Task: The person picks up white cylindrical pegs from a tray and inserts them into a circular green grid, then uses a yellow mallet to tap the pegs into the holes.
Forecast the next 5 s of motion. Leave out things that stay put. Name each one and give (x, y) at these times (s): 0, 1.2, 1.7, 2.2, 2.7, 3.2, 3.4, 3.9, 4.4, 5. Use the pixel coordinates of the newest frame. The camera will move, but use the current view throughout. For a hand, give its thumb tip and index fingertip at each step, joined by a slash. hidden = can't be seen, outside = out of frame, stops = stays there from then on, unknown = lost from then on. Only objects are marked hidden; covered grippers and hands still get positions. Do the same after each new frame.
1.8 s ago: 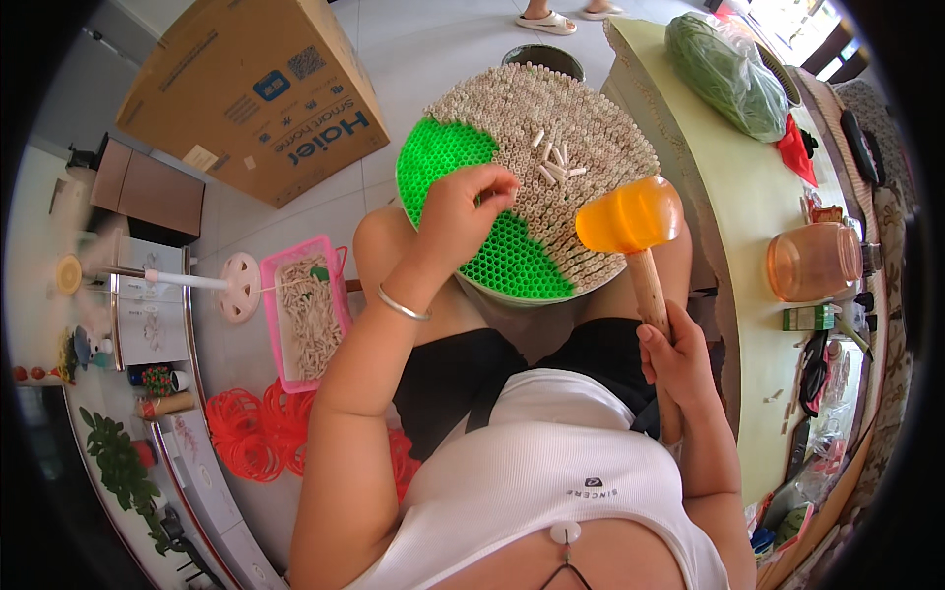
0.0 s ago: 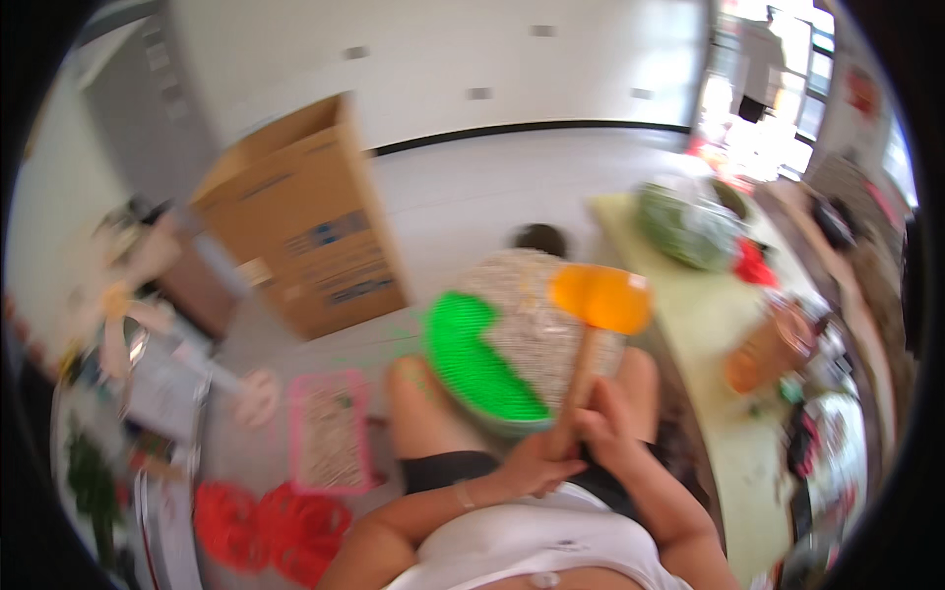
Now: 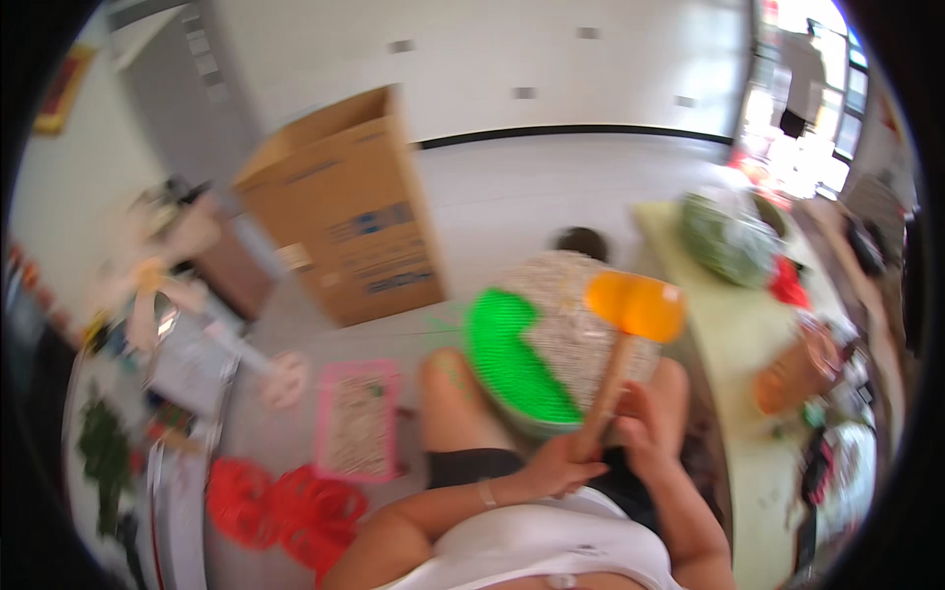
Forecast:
yellow mallet with wooden handle: (625, 345) (531, 292) (531, 295) (530, 296) (541, 296) (607, 299) (673, 342) (668, 370) stops
white cylindrical peg: (593, 331) (593, 331) (593, 331) (593, 331) (593, 331) (593, 331) (593, 331) (594, 330) (573, 379) hidden
left hand: (606, 465)/(592, 463) (534, 384)/(524, 384) (533, 387)/(523, 389) (523, 384)/(514, 386) (541, 380)/(531, 380) (587, 425)/(578, 412) (612, 453)/(611, 432) (587, 333)/(585, 328) (564, 386)/(567, 377) (570, 416)/(582, 414)
right hand: (619, 419)/(627, 387) (654, 553)/(657, 553) (651, 543)/(653, 545) (633, 558)/(635, 559) (633, 564)/(635, 567) (624, 410)/(613, 387) (633, 381)/(626, 371) (654, 408)/(641, 404) stops

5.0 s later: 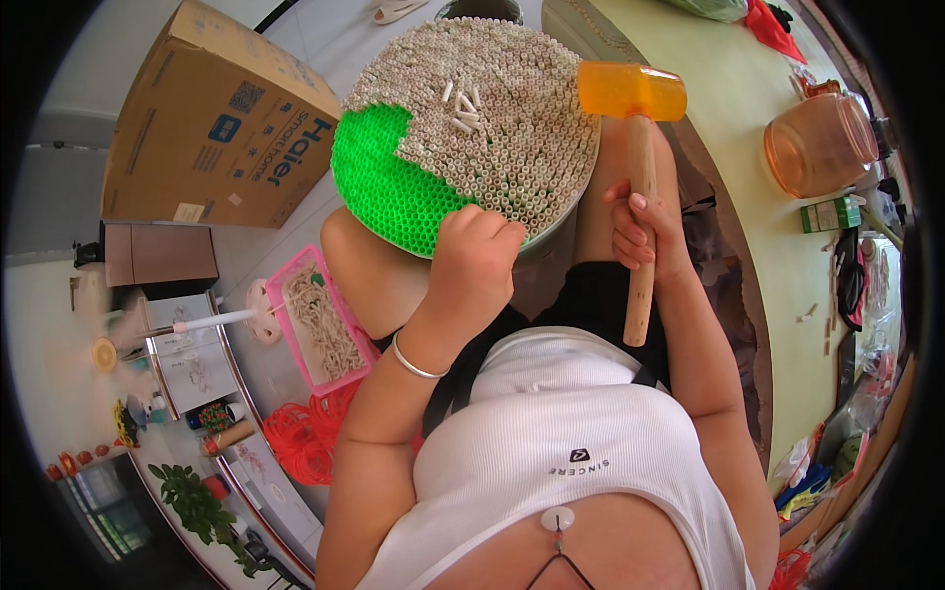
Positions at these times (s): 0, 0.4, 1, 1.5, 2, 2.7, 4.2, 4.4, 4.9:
yellow mallet with wooden handle: (641, 145) (629, 164) (596, 261) (624, 231) stops
left hand: (504, 244)/(518, 237) (511, 245)/(520, 230) (482, 250)/(473, 232) (457, 151)/(456, 140) (463, 129)/(459, 123) (502, 233)/(500, 227) (468, 121)/(472, 114) (463, 127)/(463, 123) (498, 227)/(499, 222)
right hand: (636, 195)/(610, 198) (635, 254)/(631, 233) (615, 333)/(633, 310) (625, 308)/(639, 295) (621, 301)/(632, 292) (621, 297)/(625, 288) (621, 296)/(635, 290) (622, 296)/(631, 287) (622, 293)/(629, 285)

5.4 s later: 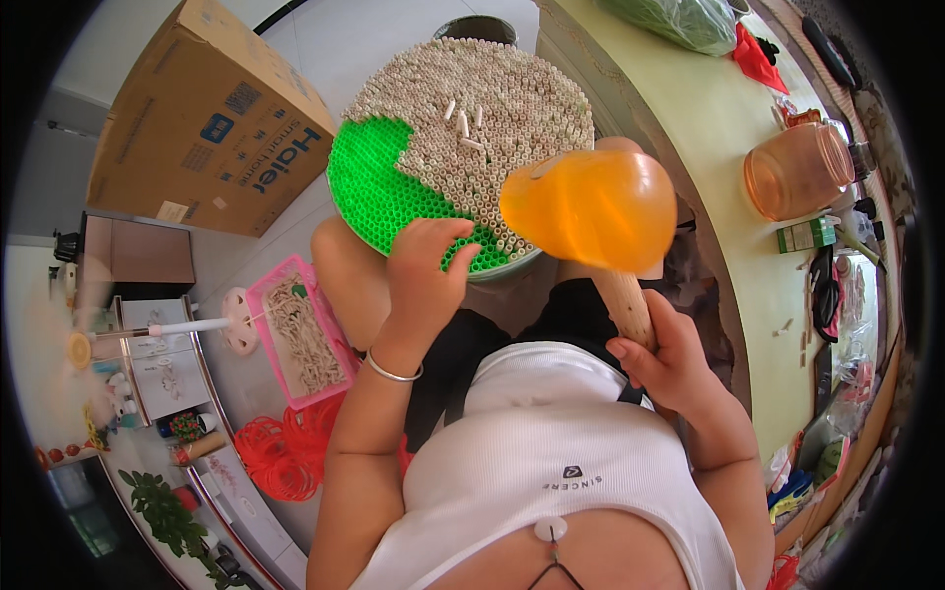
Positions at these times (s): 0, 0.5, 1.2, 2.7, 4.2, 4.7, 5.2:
yellow mallet with wooden handle: (613, 274) (632, 221) (625, 240) (611, 229) (616, 233) (616, 233) (605, 249)
left hand: (474, 247)/(468, 229) (501, 254)/(493, 241) (480, 149)/(485, 132) (449, 186)/(443, 178) (490, 227)/(486, 225) (488, 231)/(482, 228) (484, 242)/(477, 230)
right hand: (602, 342)/(617, 314) (624, 296)/(630, 289) (617, 307)/(626, 303) (615, 296)/(625, 292) (611, 295)/(617, 293) (609, 297)/(616, 291) (606, 324)/(618, 308)

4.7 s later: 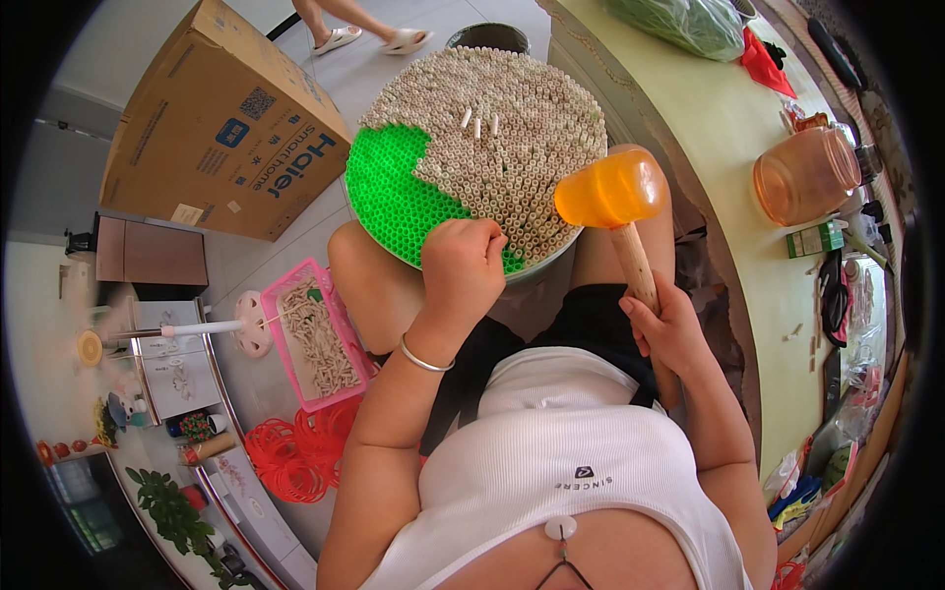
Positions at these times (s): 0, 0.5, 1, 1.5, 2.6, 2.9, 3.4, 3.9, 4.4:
yellow mallet with wooden handle: (626, 239) (615, 255) (602, 247) (622, 244) (677, 191) (622, 183) (686, 189) (645, 232) (613, 170)
small green stick: hidden hidden hidden hidden (550, 201) (526, 201) (521, 198) hidden hidden
left hand: (501, 237)/(496, 235) (497, 248)/(490, 236) (475, 252)/(470, 243) (511, 228)/(504, 218) (560, 186)/(546, 203) (543, 195)/(535, 210) (562, 197)/(538, 215) (568, 189)/(558, 202) (534, 224)/(534, 195)
right hand: (620, 303)/(627, 297) (617, 329)/(628, 313) (609, 314)/(631, 304) (623, 313)/(635, 310) (688, 285)/(696, 281) (636, 272)/(648, 277) (682, 287)/(680, 299) (661, 314)/(675, 308) (612, 233)/(619, 244)

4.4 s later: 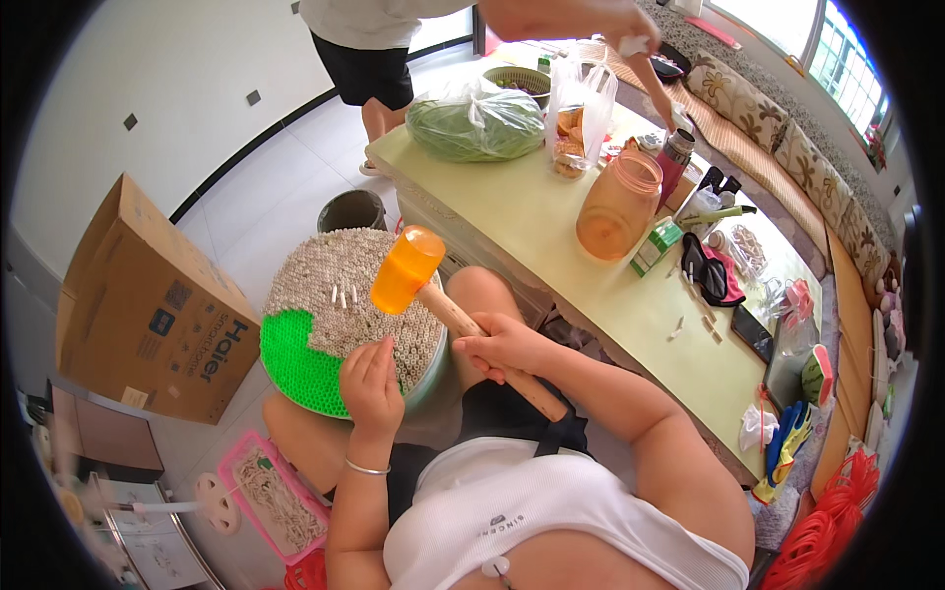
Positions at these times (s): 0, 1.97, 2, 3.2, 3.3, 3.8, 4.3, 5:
yellow mallet with wooden handle: (434, 299) (544, 217) (542, 216) (545, 226) stops
white tissue: (758, 428) (758, 428) (758, 428) (758, 428) (758, 428) (801, 387) (800, 363) (835, 386)
left hand: (396, 358)/(389, 338) (413, 391)/(380, 354) (412, 391)/(380, 353) unknown
right hand: (453, 343)/(466, 348) (534, 264)/(549, 215) (537, 266)/(551, 218) (765, 384)/(767, 366) (775, 417)/(776, 404) (804, 386)/(804, 396) (817, 328)/(809, 320) (814, 433)/(787, 347)

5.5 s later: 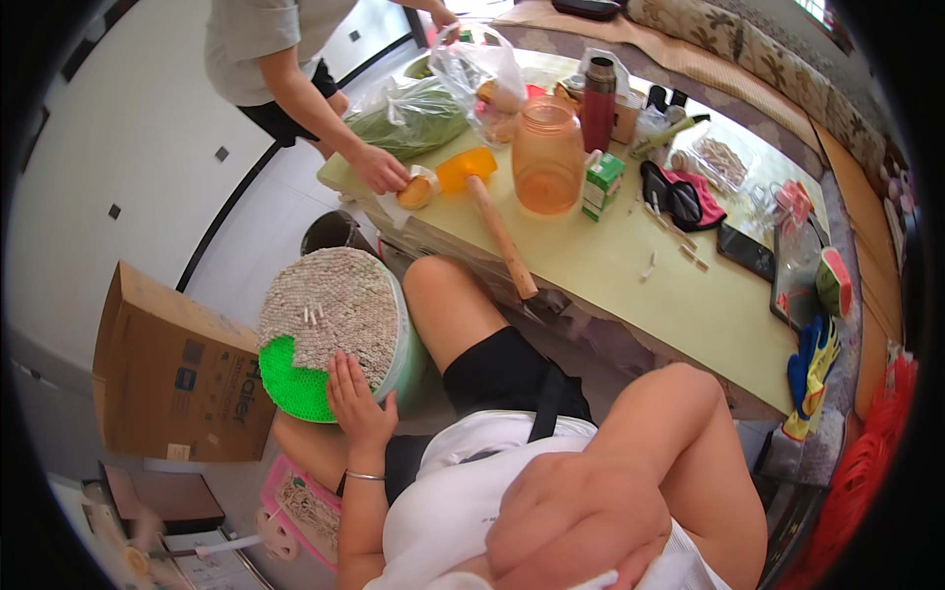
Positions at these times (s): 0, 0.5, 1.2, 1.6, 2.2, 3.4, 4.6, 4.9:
white tissue: (591, 581) (464, 565) (701, 289) stops
left hand: (390, 393)/(350, 355) (391, 390)/(351, 353) (392, 394)/(352, 357) (399, 390)/(359, 353) (381, 403)/(329, 373) (483, 581)/(480, 583) (388, 501)/(387, 506) (387, 493)/(388, 498)
right hand: outside/(501, 584) (508, 573)/(473, 567) (607, 219)/(605, 200) (479, 149)/(478, 122) (383, 288)/(374, 287) (310, 377)/(295, 379) (327, 386)/(301, 356) (357, 323)/(331, 289)

